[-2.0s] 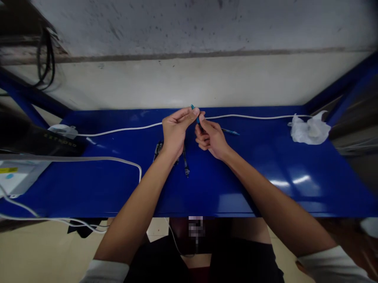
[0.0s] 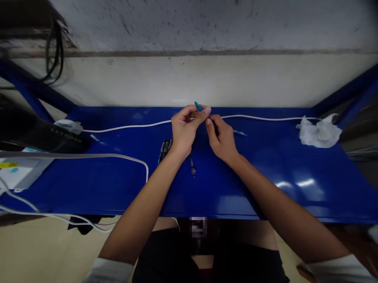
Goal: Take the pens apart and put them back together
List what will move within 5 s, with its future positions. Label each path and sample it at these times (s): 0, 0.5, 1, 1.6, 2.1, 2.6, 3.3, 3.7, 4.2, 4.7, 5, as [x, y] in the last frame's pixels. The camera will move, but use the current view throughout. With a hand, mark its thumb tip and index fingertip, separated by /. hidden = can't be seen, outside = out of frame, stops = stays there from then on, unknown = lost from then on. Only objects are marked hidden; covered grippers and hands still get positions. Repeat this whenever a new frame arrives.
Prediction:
blue retractable pen: [206, 116] [209, 116] [200, 110] [196, 108] [207, 114] [181, 102] [210, 117] [211, 118] [210, 117] [208, 113] [208, 112]
left hand: [212, 108]/[208, 109] [210, 107]/[211, 109] [199, 100]/[193, 104] [186, 95]/[188, 93] [211, 111]/[203, 100] [184, 96]/[178, 94] [217, 115]/[212, 110] [218, 117]/[213, 114] [218, 115]/[214, 113] [216, 112]/[213, 113] [213, 112]/[213, 111]
right hand: [207, 121]/[204, 125] [209, 120]/[208, 123] [207, 120]/[204, 122] [206, 121]/[204, 121] [207, 119]/[207, 121] [208, 119]/[209, 121] [207, 120]/[214, 122] [208, 120]/[214, 124] [207, 120]/[214, 123] [209, 120]/[210, 123] [206, 121]/[211, 119]

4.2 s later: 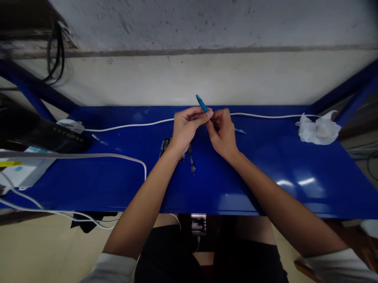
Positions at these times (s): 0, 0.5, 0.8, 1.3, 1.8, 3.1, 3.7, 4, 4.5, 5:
blue retractable pen: [209, 116] [207, 112] [207, 110] [206, 110] [204, 111] [204, 110] [204, 109] [203, 109] [210, 107] [220, 123]
left hand: [216, 114]/[212, 112] [214, 111]/[212, 111] [212, 111]/[211, 110] [210, 109]/[210, 108] [208, 108]/[208, 108] [206, 105]/[207, 108] [203, 103]/[206, 107] [202, 102]/[206, 108] [210, 107]/[212, 105] [184, 95]/[195, 104]
right hand: [206, 119]/[212, 121] [207, 118]/[209, 121] [205, 120]/[210, 118] [208, 118]/[206, 119] [206, 118]/[208, 118] [205, 118]/[207, 121] [205, 118]/[206, 120] [209, 114]/[207, 122] [220, 102]/[222, 113] [229, 100]/[228, 116]

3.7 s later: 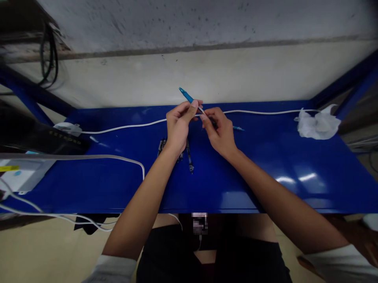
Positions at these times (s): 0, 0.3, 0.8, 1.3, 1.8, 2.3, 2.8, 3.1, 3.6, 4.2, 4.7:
blue retractable pen: [198, 107] [198, 107] [204, 105] [217, 121] [221, 128] [223, 126] [224, 125] [223, 125] [211, 118] [193, 132] [197, 139]
blue retractable pen: [234, 127] [234, 127] [234, 127] [234, 127] [234, 127] hidden hidden hidden [192, 103] [189, 115] [202, 122]
left hand: [198, 101]/[202, 105] [197, 100]/[202, 107] [205, 105]/[207, 103] [178, 94]/[190, 102] [198, 105]/[202, 106] [208, 129]/[215, 130] [209, 132]/[217, 131] [207, 130]/[214, 130] [170, 94]/[174, 93] [172, 91]/[176, 95] [193, 98]/[191, 102]
right hand: [201, 117]/[202, 119] [204, 112]/[203, 120] [215, 100]/[217, 110] [225, 97]/[224, 114] [229, 101]/[233, 120] [233, 98]/[234, 118] [238, 93]/[234, 117] [231, 95]/[234, 116] [231, 93]/[221, 112] [188, 141]/[192, 134] [206, 111]/[195, 126]

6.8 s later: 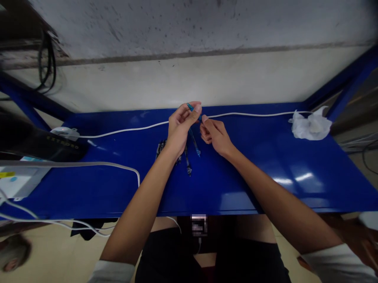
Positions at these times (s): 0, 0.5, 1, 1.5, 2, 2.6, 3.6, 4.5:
blue retractable pen: [200, 117] [198, 118] [197, 118] [195, 117] [179, 107] [188, 112] [200, 114] [190, 110]
left hand: [202, 107]/[201, 106] [202, 108]/[194, 116] [203, 108]/[191, 119] [199, 106]/[189, 116] [167, 94]/[172, 97] [178, 96]/[182, 98] [205, 113]/[198, 102] [193, 104]/[184, 95]
right hand: [206, 114]/[207, 135] [201, 118]/[199, 131] [198, 122]/[198, 125] [197, 124]/[198, 122] [199, 121]/[198, 124] [198, 121]/[197, 124] [200, 119]/[203, 125] [198, 120]/[202, 122]

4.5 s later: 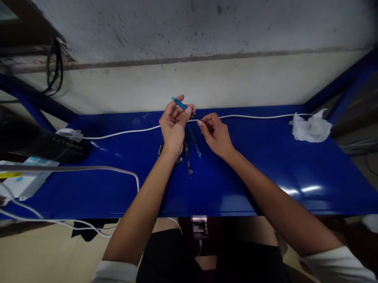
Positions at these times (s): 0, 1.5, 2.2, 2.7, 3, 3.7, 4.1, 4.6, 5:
blue retractable pen: [191, 112] [201, 118] [200, 117] [199, 118] [199, 116] [199, 117] [199, 118] [197, 115] [209, 114]
left hand: [194, 106]/[185, 97] [207, 115]/[203, 112] [206, 114]/[201, 111] [205, 113]/[200, 110] [204, 113]/[200, 111] [204, 112]/[200, 111] [204, 112]/[199, 112] [203, 111]/[200, 110] [187, 101]/[195, 106]
right hand: [198, 122]/[203, 124] [200, 122]/[204, 125] [201, 121]/[202, 126] [200, 122]/[202, 123] [200, 122]/[201, 124] [199, 122]/[203, 123] [198, 123]/[203, 123] [198, 121]/[201, 128] [215, 105]/[220, 116]

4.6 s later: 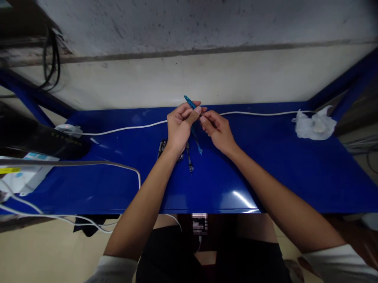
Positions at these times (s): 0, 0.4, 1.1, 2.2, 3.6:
blue retractable pen: [199, 112] [211, 111] [225, 121] [228, 124] [200, 136]
left hand: [205, 108]/[202, 106] [189, 97]/[196, 103] [179, 92]/[189, 103] [185, 94]/[191, 105] [181, 93]/[187, 106]
right hand: [200, 118]/[202, 126] [217, 101]/[222, 113] [234, 100]/[234, 115] [248, 96]/[240, 119] [189, 143]/[193, 133]

